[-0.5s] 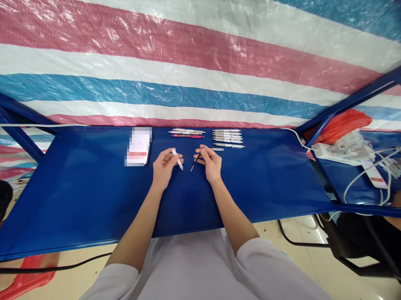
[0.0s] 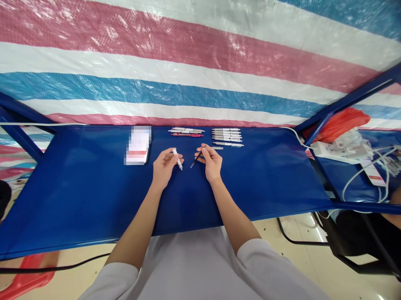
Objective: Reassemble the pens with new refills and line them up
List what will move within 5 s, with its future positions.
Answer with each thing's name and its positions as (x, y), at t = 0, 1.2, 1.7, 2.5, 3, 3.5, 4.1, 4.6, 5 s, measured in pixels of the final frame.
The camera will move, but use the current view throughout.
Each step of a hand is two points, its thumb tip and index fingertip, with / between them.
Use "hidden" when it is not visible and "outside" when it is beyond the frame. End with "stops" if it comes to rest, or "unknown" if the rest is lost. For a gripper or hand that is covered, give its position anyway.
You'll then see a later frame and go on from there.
white pen barrel: (177, 158) (177, 155) (178, 156) (186, 161) (186, 159) (186, 159) (186, 156) stops
dark pen refill: (197, 157) (196, 156) (195, 156) (198, 148) (194, 151) (194, 151) (195, 146) (192, 143) (192, 144)
left hand: (179, 156)/(176, 150) (178, 152)/(176, 146) (180, 154)/(179, 147) (192, 162)/(191, 155) (190, 159)/(191, 153) (191, 158)/(191, 153) (191, 156)/(190, 152) stops
right hand: (203, 147)/(201, 145) (204, 145)/(203, 142) (204, 145)/(202, 141) (209, 138)/(207, 134) (198, 145)/(197, 144) (197, 147)/(197, 146) (205, 145)/(204, 140) (214, 147)/(208, 143) (215, 147)/(209, 146)

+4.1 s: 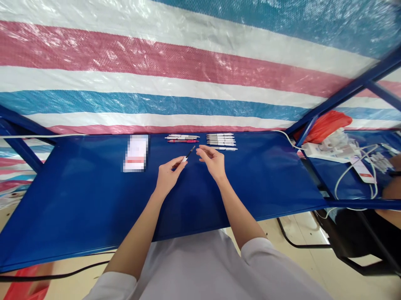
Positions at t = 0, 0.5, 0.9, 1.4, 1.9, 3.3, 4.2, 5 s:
grey pen grip tip: hidden hidden hidden hidden (199, 148) (199, 148) (190, 156) (189, 160)
left hand: (187, 161)/(186, 157) (185, 160)/(185, 156) (186, 159)/(186, 156) (187, 160)/(186, 157) (183, 161)/(183, 158) (180, 165)/(182, 161) (184, 166)/(187, 161) (184, 169)/(187, 165)
right hand: (199, 150)/(199, 146) (209, 152)/(203, 149) (210, 152)/(205, 151) (208, 152)/(203, 152) (199, 151)/(194, 148) (206, 142)/(207, 139) (194, 151)/(195, 148) (193, 154)/(195, 154)

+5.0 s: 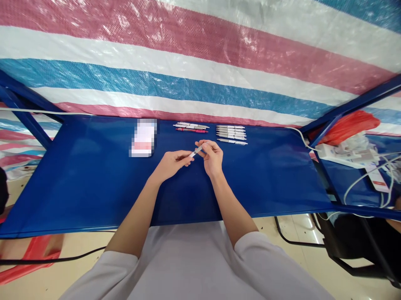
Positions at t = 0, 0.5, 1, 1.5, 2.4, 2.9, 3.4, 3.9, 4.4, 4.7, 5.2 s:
left hand: (193, 158)/(195, 155) (193, 159)/(195, 155) (194, 156)/(195, 151) (195, 156)/(196, 152) (196, 155)/(196, 150) (198, 158)/(199, 156) (196, 156)/(197, 153) (196, 156)/(197, 152) (198, 160)/(199, 162) (197, 159)/(199, 158) (197, 157)/(199, 155)

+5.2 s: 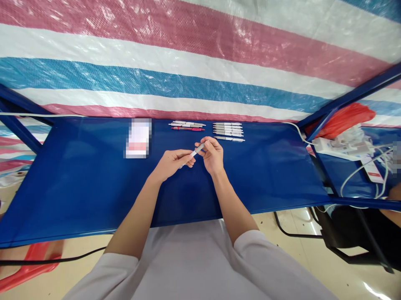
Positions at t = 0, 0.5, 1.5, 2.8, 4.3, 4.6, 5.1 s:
white pen barrel: (189, 157) (190, 154) (189, 150) (177, 145) (213, 141) stops
left hand: (193, 157)/(196, 154) (193, 155)/(195, 153) (192, 151)/(194, 148) (179, 143)/(181, 144) (191, 155)/(190, 142) stops
right hand: (205, 141)/(205, 140) (203, 140)/(205, 140) (203, 138)/(203, 135) (200, 145)/(201, 143) (232, 137)/(227, 144) stops

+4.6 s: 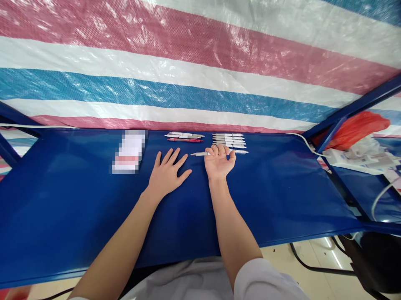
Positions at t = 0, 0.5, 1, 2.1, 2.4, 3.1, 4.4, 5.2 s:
white pen barrel: (211, 154) (211, 155) (213, 154) (211, 154) (211, 155) (206, 156) hidden (230, 154)
grey pen grip tip: (198, 154) (198, 155) (200, 154) (199, 154) (199, 155) (196, 157) (189, 159) (218, 154)
right hand: (233, 149)/(227, 156) (232, 149)/(227, 157) (237, 150)/(230, 157) (235, 150)/(228, 158) (238, 150)/(227, 157) (234, 148)/(224, 155) (194, 163)/(188, 160) (227, 156)/(222, 155)

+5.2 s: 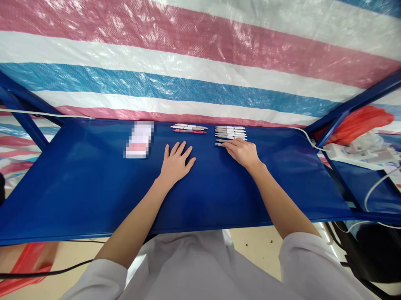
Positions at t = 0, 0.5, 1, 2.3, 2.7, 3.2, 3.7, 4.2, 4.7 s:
red pen: (190, 131) (190, 131) (190, 131) (190, 131) (190, 131) (193, 133) (194, 133) (193, 138) (196, 142)
left hand: (194, 158)/(193, 147) (194, 158)/(193, 147) (194, 158)/(192, 147) (184, 160)/(184, 149) (189, 137)/(192, 132) (192, 134)/(196, 131) (193, 133)/(196, 133) (191, 140)/(194, 139) (198, 148)/(198, 145)
right hand: (227, 146)/(223, 145) (230, 144)/(225, 143) (229, 143)/(223, 142) (196, 155)/(194, 146) (197, 154)/(194, 146) (197, 153)/(194, 146) (198, 153)/(195, 146) (202, 145)/(198, 140) (202, 133)/(204, 131)

